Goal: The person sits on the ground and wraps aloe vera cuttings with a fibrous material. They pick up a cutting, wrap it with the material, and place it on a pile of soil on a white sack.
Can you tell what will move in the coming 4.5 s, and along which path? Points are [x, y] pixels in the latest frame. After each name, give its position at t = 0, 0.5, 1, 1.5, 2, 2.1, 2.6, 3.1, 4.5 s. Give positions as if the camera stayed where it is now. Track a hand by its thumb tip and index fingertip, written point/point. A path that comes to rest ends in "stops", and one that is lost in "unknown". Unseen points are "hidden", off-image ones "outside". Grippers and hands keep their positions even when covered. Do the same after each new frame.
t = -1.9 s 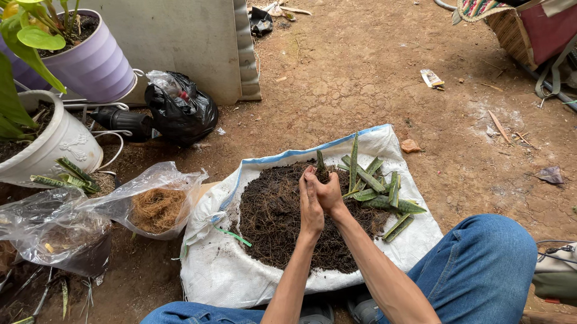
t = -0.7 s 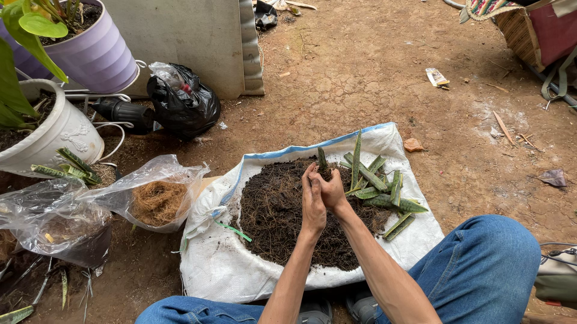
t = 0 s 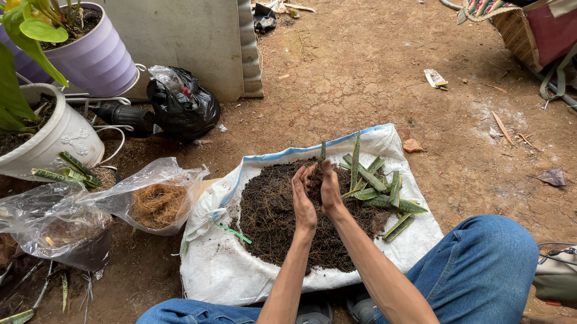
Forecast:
green leaf cutting with a ball of soil and fibre: [318, 175] [309, 167] [314, 167] [326, 175] [330, 176] [328, 176] [319, 178] [304, 180] [323, 176]
left hand: [294, 181]/[303, 166] [297, 180]/[291, 165] [300, 180]/[294, 169] [301, 178]/[291, 169] [305, 179]/[299, 169] [308, 178]/[302, 169] [299, 184]/[295, 175] [271, 183]/[277, 177] [293, 182]/[304, 182]
right hand: [329, 165]/[311, 177] [316, 163]/[302, 159] [310, 166]/[309, 156] [328, 163]/[315, 154] [333, 155]/[329, 174] [323, 158]/[325, 175] [314, 165]/[313, 173] [292, 178]/[297, 179] [313, 167]/[313, 181]

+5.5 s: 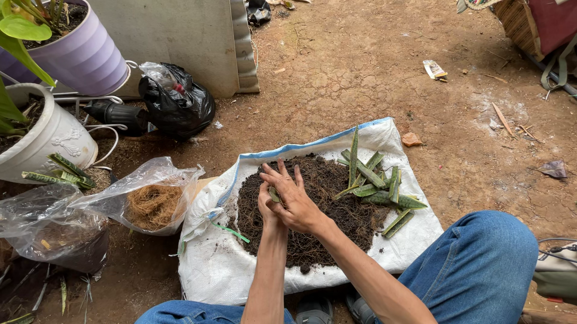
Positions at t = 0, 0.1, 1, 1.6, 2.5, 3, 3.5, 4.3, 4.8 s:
green leaf cutting with a ball of soil and fibre: [276, 196] [280, 198] [302, 189] [315, 183] [299, 186] [298, 185] [292, 199] [309, 191] [317, 180]
left hand: [263, 181]/[279, 169] [261, 183]/[278, 175] [268, 183]/[276, 172] [288, 182]/[303, 175] [305, 193]/[308, 190] [283, 198]/[298, 191] [252, 182]/[267, 195] [264, 195]/[282, 179] [312, 176]/[311, 166]
right hand: [267, 201]/[261, 174] [263, 210]/[260, 179] [289, 179]/[278, 179] [306, 169]/[306, 188] [299, 172]/[288, 179] [300, 169]/[272, 171] [269, 207]/[266, 172] [294, 179]/[293, 196] [316, 159]/[309, 174]

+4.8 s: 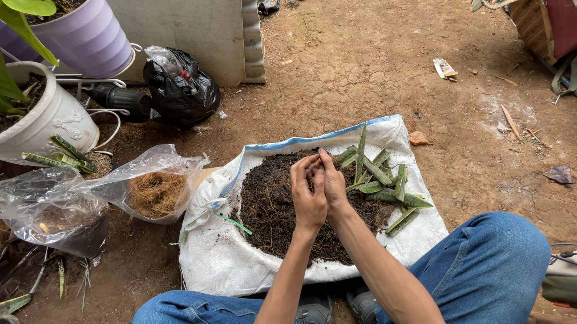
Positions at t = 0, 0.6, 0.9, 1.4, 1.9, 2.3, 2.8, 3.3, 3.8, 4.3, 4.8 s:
green leaf cutting with a ball of soil and fibre: [323, 175] [294, 186] [290, 191] [295, 194] [316, 181] [296, 175] [288, 180] [300, 193] [296, 190] [306, 181] [315, 179]
left hand: [319, 171]/[318, 160] [256, 172]/[280, 185] [266, 166]/[272, 187] [257, 176]/[280, 161] [289, 177]/[308, 168] [275, 171]/[285, 161] [255, 176]/[275, 187] [257, 174]/[267, 193] [268, 176]/[283, 177] [267, 185]/[285, 176] [285, 178]/[304, 170]
right hand: [322, 154]/[314, 168] [285, 175]/[289, 154] [269, 196]/[280, 157] [278, 186]/[274, 188] [304, 164]/[299, 176] [291, 171]/[288, 172] [284, 179]/[271, 179] [272, 195]/[279, 161] [280, 213]/[289, 148] [293, 174]/[290, 181] [299, 169]/[298, 180]

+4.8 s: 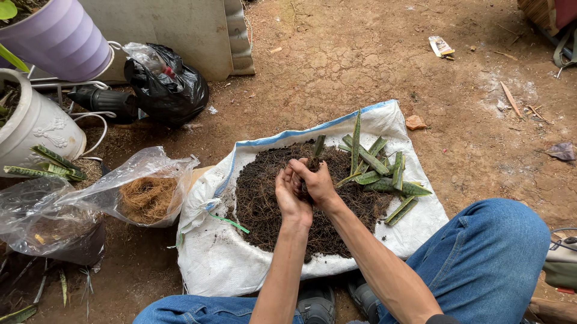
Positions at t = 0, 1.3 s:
green leaf cutting with a ball of soil and fibre: [310, 172] [284, 185]
left hand: [280, 173]/[299, 164] [268, 170]/[283, 167]
right hand: [293, 164]/[293, 175] [264, 204]/[265, 161]

